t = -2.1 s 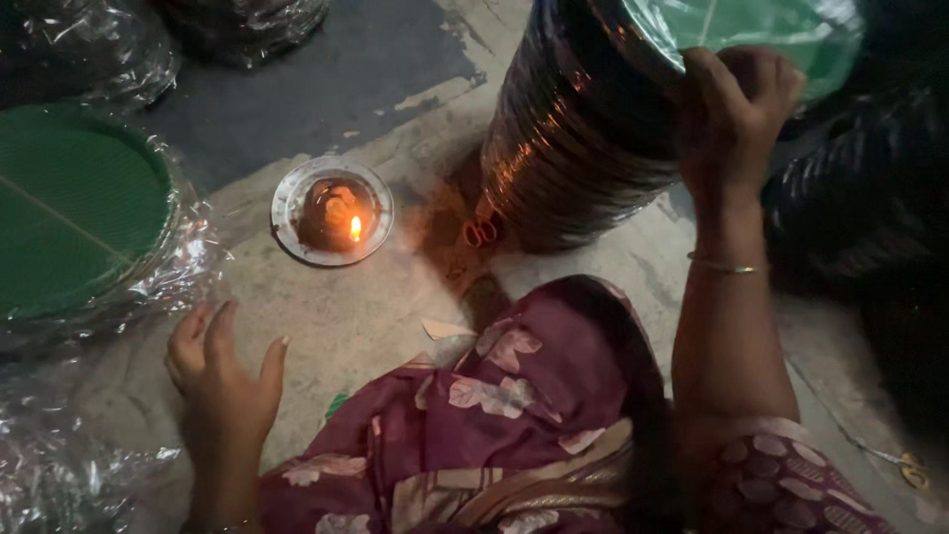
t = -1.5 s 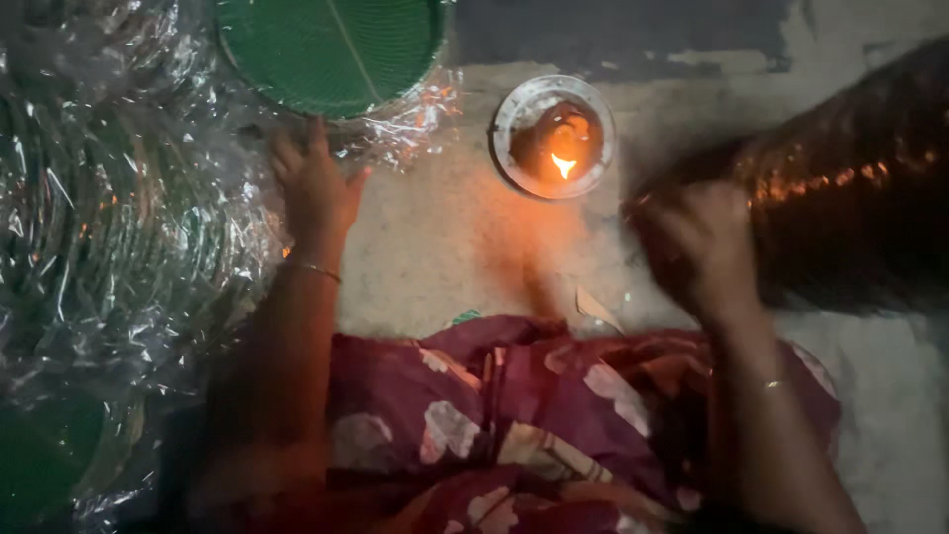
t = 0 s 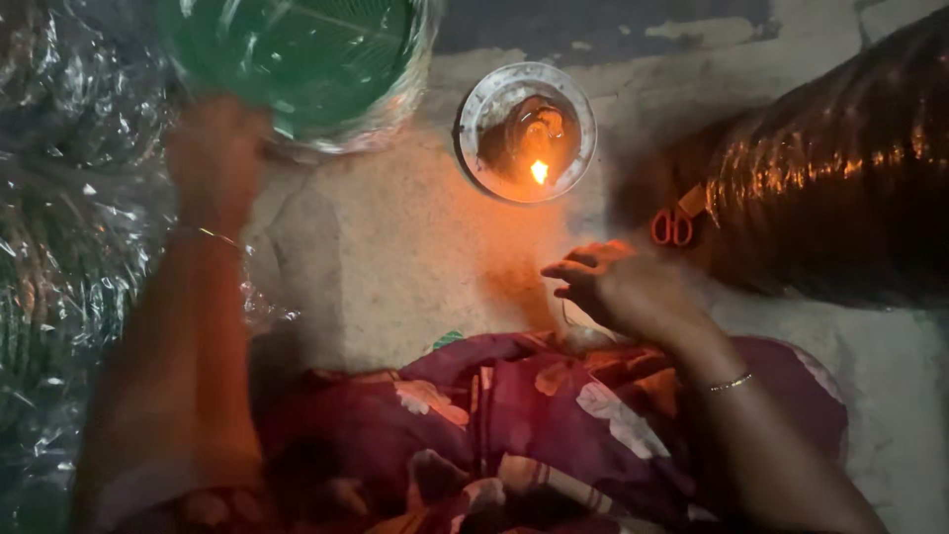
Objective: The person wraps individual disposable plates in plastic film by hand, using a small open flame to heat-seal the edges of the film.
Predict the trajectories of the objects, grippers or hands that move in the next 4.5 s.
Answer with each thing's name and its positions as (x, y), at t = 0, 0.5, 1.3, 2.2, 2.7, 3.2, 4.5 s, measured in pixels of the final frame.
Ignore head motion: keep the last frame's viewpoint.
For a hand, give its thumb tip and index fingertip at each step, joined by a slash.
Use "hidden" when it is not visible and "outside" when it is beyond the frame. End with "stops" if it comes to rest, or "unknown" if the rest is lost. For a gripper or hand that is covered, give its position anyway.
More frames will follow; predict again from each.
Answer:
plastic-wrapped green plate pack: (289, 47) (297, 23) (358, 271) (391, 243) (394, 247) (413, 158) (451, 272)
left hand: (267, 136)/(268, 130) (187, 64)/(186, 46) (21, 111)/(67, 117) (316, 331)/(302, 322) (331, 336)/(330, 331) (208, 236)/(204, 212) (370, 187)/(364, 175)
right hand: (568, 298)/(553, 275) (554, 320)/(543, 297) (535, 198)/(526, 196) (454, 314)/(467, 302) (518, 305)/(503, 300) (559, 191)/(550, 200) (549, 192)/(562, 177)

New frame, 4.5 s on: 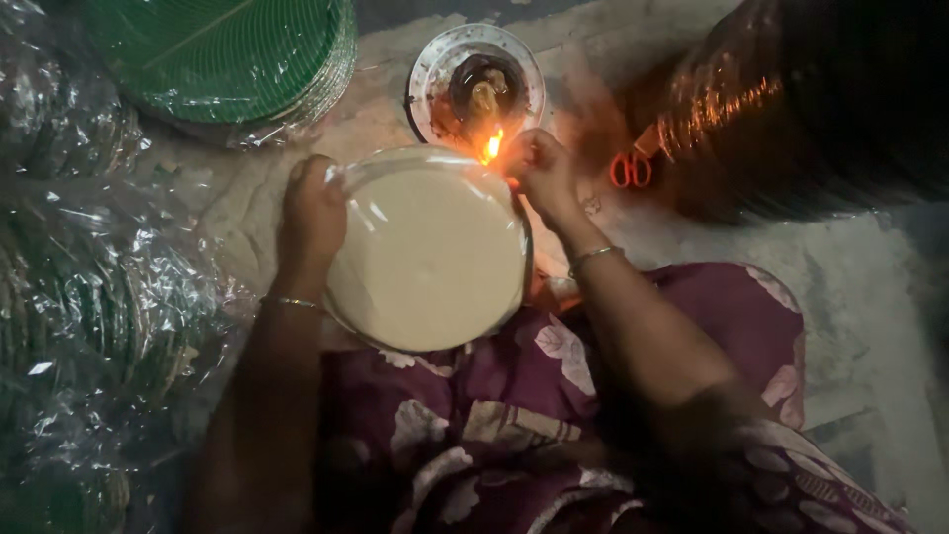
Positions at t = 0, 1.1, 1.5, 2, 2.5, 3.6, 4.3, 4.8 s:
plastic-wrapped green plate pack: (426, 249) (465, 259) (423, 257) (392, 270) (362, 223) (289, 32) (435, 244) (396, 251)
left hand: (335, 176)/(329, 165) (371, 283)/(371, 257) (358, 258)/(339, 240) (320, 254)/(296, 213) (351, 323)/(318, 273) (168, 170)/(175, 161) (329, 203)/(322, 204) (269, 201)/(266, 193)
right hand: (505, 161)/(514, 145) (535, 148)/(527, 150) (505, 166)/(501, 175) (485, 216)/(489, 211) (466, 221)/(470, 194) (495, 126)/(490, 134) (509, 154)/(517, 149) (496, 181)/(495, 160)

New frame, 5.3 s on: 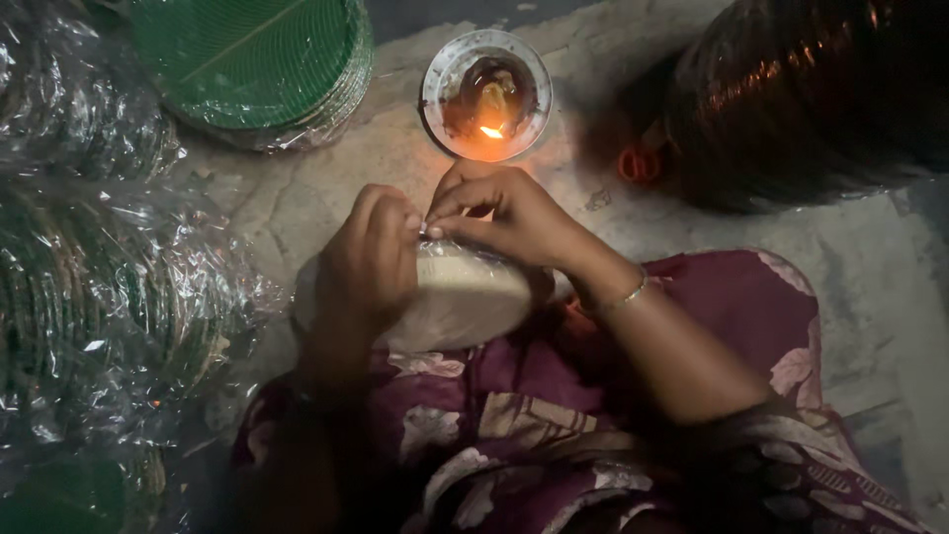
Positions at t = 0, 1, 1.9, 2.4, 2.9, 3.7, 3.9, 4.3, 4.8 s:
plastic-wrapped green plate pack: (437, 294) (408, 243) outside outside outside stops
plastic-wrapped green plate pack: (245, 44) (245, 44) (245, 44) (245, 44) (245, 44) (239, 40) (237, 40) outside (304, 265)
left hand: (412, 221)/(411, 212) (336, 232)/(305, 208) (488, 265)/(485, 210) (477, 263)/(468, 208) (458, 267)/(451, 223) (248, 113)/(229, 120) (218, 117)/(198, 112) outside outside/(24, 65)
right hand: (436, 240)/(425, 231) (495, 190)/(496, 179) outside unknown

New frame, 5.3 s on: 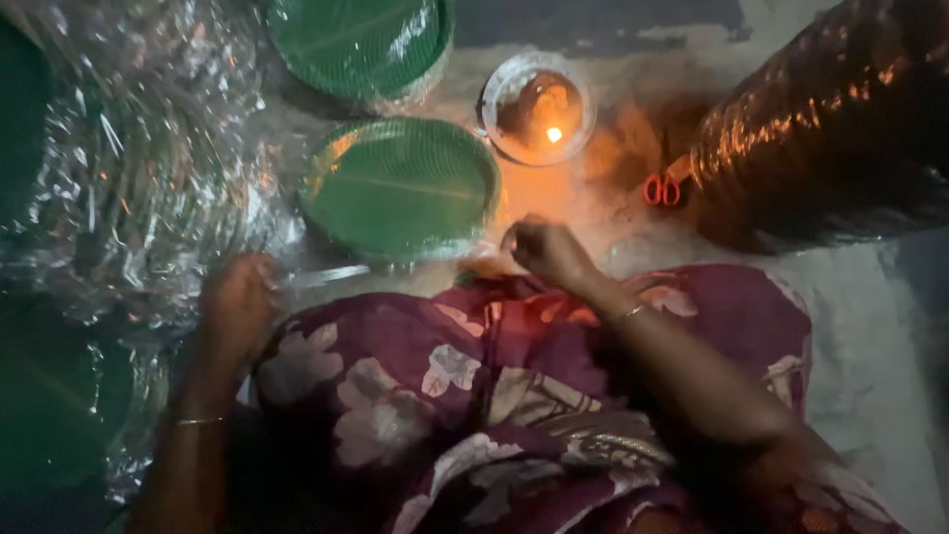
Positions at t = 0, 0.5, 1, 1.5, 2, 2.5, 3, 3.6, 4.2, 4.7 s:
plastic-wrapped green plate pack: (400, 190) (406, 200) (414, 198) (425, 180) (377, 28) (482, 181) (494, 199) (486, 183) (481, 211) (496, 201)
left hand: (257, 273)/(269, 269) (283, 310)/(292, 311) (345, 281)/(342, 283) (343, 255)/(347, 238) (288, 132)/(282, 117) (387, 127)/(384, 110) (422, 130)/(419, 122) (377, 120)/(381, 119) (356, 143)/(372, 150) (420, 214)/(404, 200)
right hand: (522, 258)/(512, 249) (519, 272)/(523, 263) (476, 282)/(472, 278) (533, 227)/(521, 223) (527, 126)/(521, 128) (534, 154)/(540, 152) (554, 153)/(569, 154) (528, 184)/(532, 162) (468, 168)/(462, 155) (561, 153)/(559, 162)

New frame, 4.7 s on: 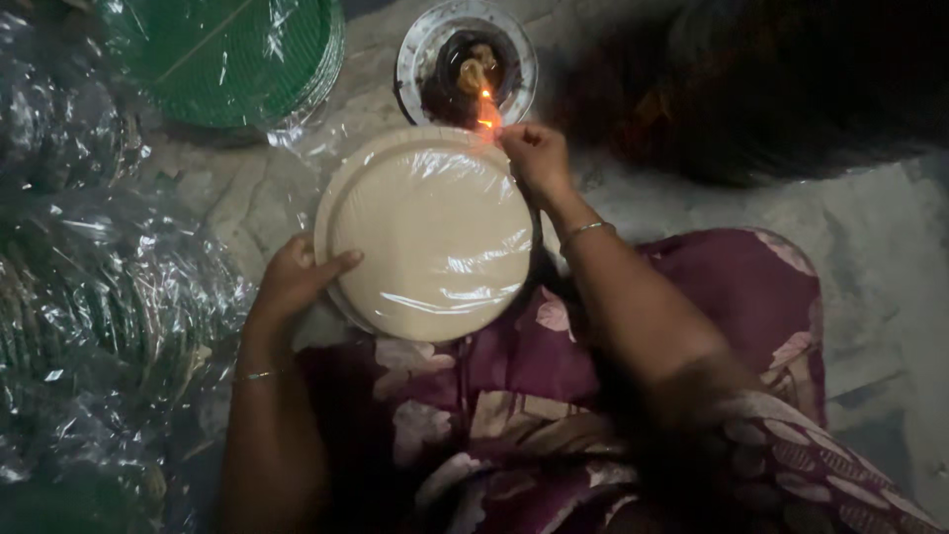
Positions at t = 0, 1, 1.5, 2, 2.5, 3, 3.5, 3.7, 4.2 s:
plastic-wrapped green plate pack: (427, 234) (365, 214) (373, 229) (330, 125) (394, 231) (432, 226) (391, 244) (413, 267) (442, 231)
left hand: (357, 256)/(341, 238) (338, 309)/(306, 263) (328, 308)/(328, 307) (247, 214)/(259, 213) (256, 203)/(257, 199) (322, 202)/(324, 202) (257, 181)/(261, 179) (358, 193)/(351, 183) (341, 206)/(329, 196)
right hand: (503, 133)/(503, 144) (457, 217)/(455, 203) (491, 279)/(498, 273) (505, 98)/(494, 118) (455, 149)/(466, 142) (500, 130)/(519, 125) (450, 194)/(446, 183) (421, 207)/(410, 198) (492, 124)/(493, 129)

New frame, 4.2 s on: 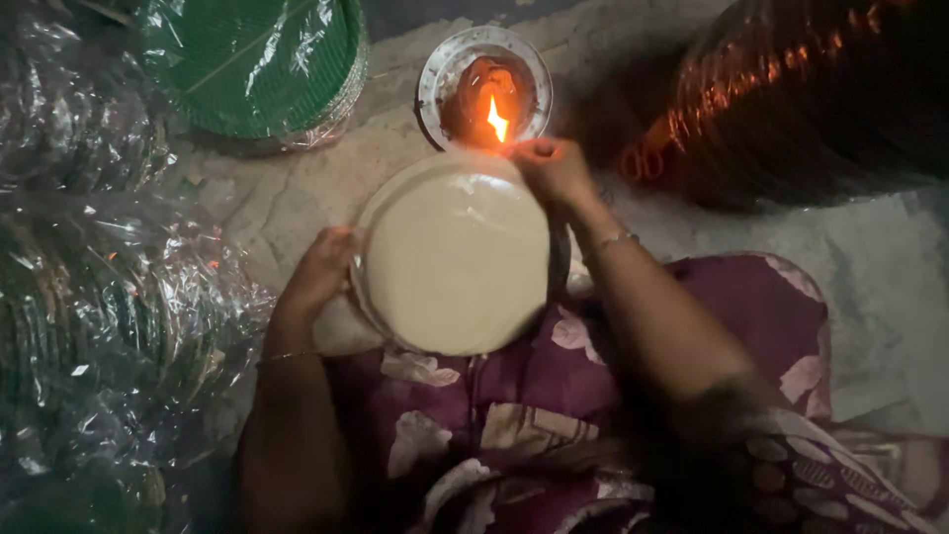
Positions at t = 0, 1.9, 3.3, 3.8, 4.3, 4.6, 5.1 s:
plastic-wrapped green plate pack: (249, 53) (249, 53) (239, 54) (194, 28) (244, 245) (286, 317) (308, 267)
left hand: (354, 227)/(343, 217) (468, 278)/(462, 234) (327, 142)/(280, 141) (144, 70)/(149, 48) outside (83, 217)/(78, 208) (273, 372)/(267, 372)

